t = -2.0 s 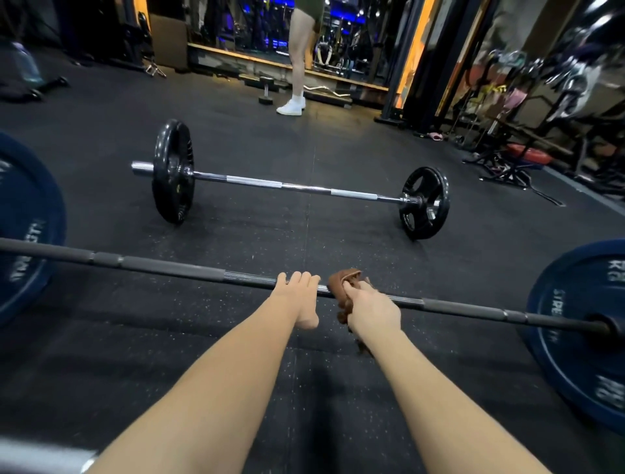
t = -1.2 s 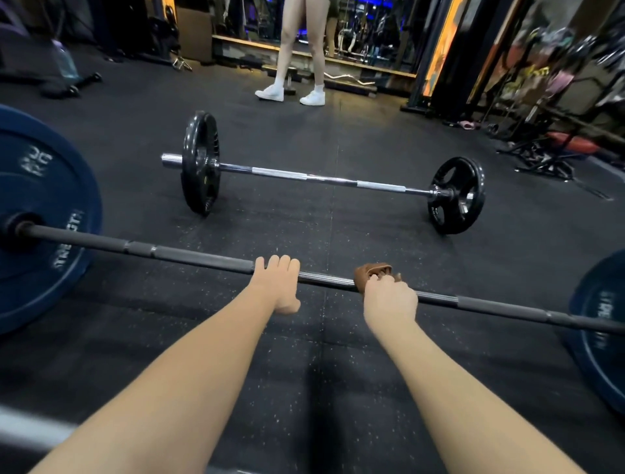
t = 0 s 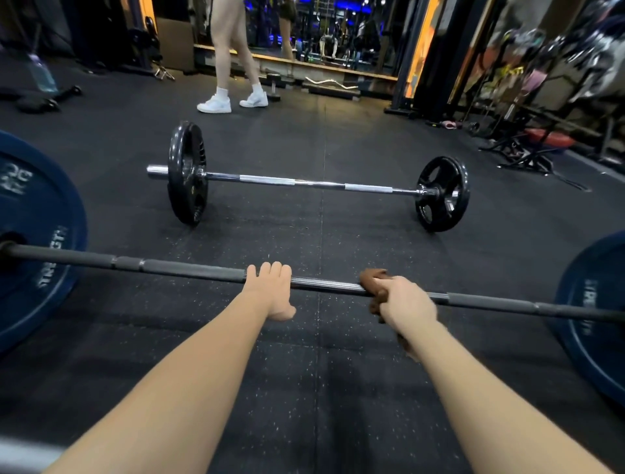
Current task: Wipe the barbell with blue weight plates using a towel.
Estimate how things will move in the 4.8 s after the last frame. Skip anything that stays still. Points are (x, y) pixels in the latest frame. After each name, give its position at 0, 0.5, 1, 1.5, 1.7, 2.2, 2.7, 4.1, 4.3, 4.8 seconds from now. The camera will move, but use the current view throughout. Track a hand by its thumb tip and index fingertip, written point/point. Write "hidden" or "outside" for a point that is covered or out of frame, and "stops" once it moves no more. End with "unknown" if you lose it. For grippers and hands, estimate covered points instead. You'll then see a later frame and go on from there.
brown towel: (377, 289) (376, 296) (347, 281) (345, 279) (359, 291) (314, 277) (362, 281) (250, 258) (291, 269) (291, 286)
left hand: (293, 305)/(284, 277) (293, 306)/(284, 277) (305, 308)/(290, 254) (352, 309)/(342, 234) (360, 317)/(359, 269) (307, 276)/(295, 266) (356, 290)/(366, 269) (254, 262)/(243, 253) (292, 271)/(282, 258) (300, 273)/(293, 265)
right hand: (385, 304)/(373, 295) (388, 301)/(376, 301) (346, 260)/(344, 259) (351, 269)/(357, 274) (352, 277)/(359, 271) (339, 286)/(357, 278) (353, 294)/(363, 288) (342, 293)/(360, 288) stops

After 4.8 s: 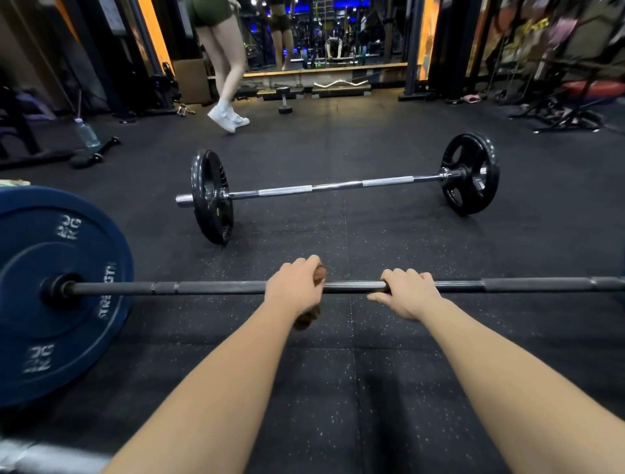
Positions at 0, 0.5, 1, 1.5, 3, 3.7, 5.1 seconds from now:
brown towel: (314, 291) (294, 292) (255, 302) (251, 312) (252, 308) (242, 303) (246, 298)
left hand: (322, 277)/(314, 270) (292, 287)/(288, 277) (265, 280)/(256, 279) (251, 276)/(242, 273) (248, 286)/(237, 279) (245, 287)/(229, 280) (241, 289)/(228, 282)
right hand: (368, 292)/(387, 285) (369, 296)/(390, 293) (371, 306)/(393, 302) (373, 313)/(393, 303) (276, 305)/(298, 300) (275, 306)/(299, 301) (264, 300)/(296, 297)

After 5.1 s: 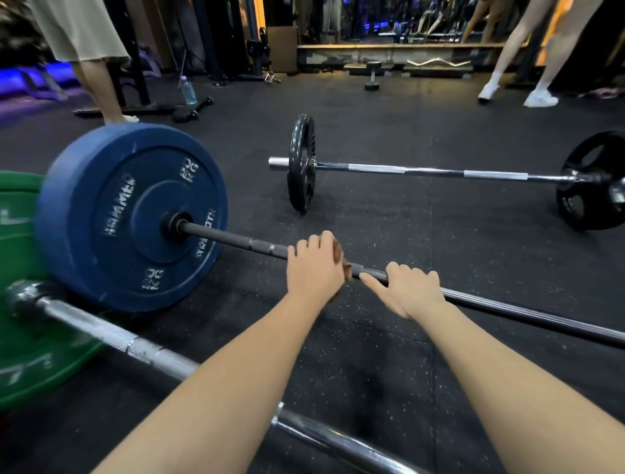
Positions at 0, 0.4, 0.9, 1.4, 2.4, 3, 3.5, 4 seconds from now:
brown towel: (343, 267) (310, 266) (344, 265) (299, 255) (276, 256) (265, 256) (210, 232) (193, 239)
left hand: (341, 257)/(327, 248) (308, 237)/(297, 233) (355, 263)/(339, 250) (301, 240)/(294, 235) (271, 244)/(269, 235) (258, 246)/(258, 237) (202, 224)/(197, 217) (180, 259)/(170, 252)

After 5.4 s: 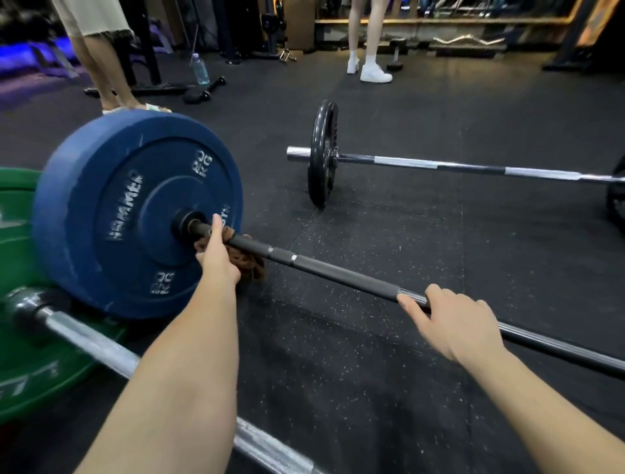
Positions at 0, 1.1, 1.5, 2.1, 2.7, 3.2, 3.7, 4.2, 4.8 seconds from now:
brown towel: (243, 257) (264, 319) (234, 299) (214, 296) (217, 301) (210, 293) (257, 317) (298, 333) (304, 331)
barbell with blue plates: (545, 344) (549, 356) (550, 366) (551, 400) (545, 406) (551, 408) (555, 410) (559, 407) (559, 407)
left hand: (221, 212)/(210, 236) (239, 279)/(249, 288) (206, 270)/(215, 281) (181, 267)/(183, 279) (190, 273)/(200, 279) (189, 289)/(170, 283) (225, 302)/(215, 291) (279, 328)/(259, 313) (293, 320)/(264, 317)
right hand: (405, 293)/(435, 312) (414, 317)/(441, 317) (410, 325)/(438, 326) (402, 353)/(433, 355) (401, 359)/(433, 362) (401, 361)/(435, 364) (402, 360)/(435, 363) (402, 356)/(433, 357) (403, 356)/(434, 357)

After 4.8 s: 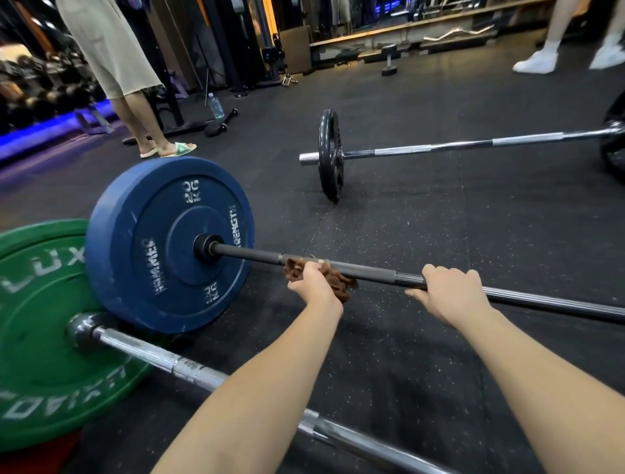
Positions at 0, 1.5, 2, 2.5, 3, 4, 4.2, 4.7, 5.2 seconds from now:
brown towel: (329, 278) (329, 282) (382, 291) (374, 287) (391, 286) (435, 295) (415, 290) (472, 308) (548, 349)
barbell with blue plates: (530, 301) (540, 304) (548, 303) (536, 296) (535, 295) (534, 295) (536, 296) (531, 295) (562, 297)
left hand: (319, 267)/(298, 273) (316, 254)/(302, 265) (361, 255)/(346, 274) (364, 263)/(334, 280) (382, 262)/(364, 280) (414, 261)/(388, 282) (405, 260)/(380, 281) (452, 257)/(435, 283) (527, 267)/(530, 285)
right hand: (405, 282)/(429, 280) (407, 286)/(431, 280) (419, 299)/(431, 278) (486, 316)/(476, 269) (587, 312)/(603, 308) (593, 319)/(614, 313) (594, 323)/(616, 316) (591, 328)/(604, 291) (576, 327)/(514, 333)

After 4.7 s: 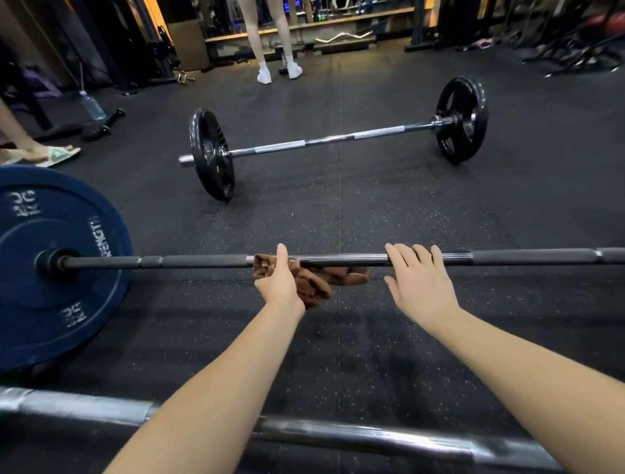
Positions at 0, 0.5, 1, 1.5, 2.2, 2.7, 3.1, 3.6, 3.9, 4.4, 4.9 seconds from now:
brown towel: (309, 280) (348, 300) (312, 305) (308, 294) (331, 292) (302, 292) (323, 292) (364, 288) (352, 292) (366, 289) (361, 290)
left hand: (282, 238)/(283, 263) (327, 237)/(340, 252) (258, 239)/(263, 242) (264, 253)/(272, 240) (264, 258)/(270, 258) (266, 257)/(273, 252) (264, 257)/(271, 257) (263, 257)/(271, 258) (270, 254)/(269, 254) (351, 249)/(340, 251) (353, 249)/(338, 256)
right hand: (393, 278)/(398, 248) (356, 278)/(328, 293) (321, 296)/(315, 294) (322, 293)/(318, 280) (344, 289)/(345, 275) (316, 286)/(314, 274) (336, 286)/(329, 280) (375, 285)/(371, 272) (367, 283)/(363, 275) (381, 280)/(372, 272) (370, 280)/(366, 270)

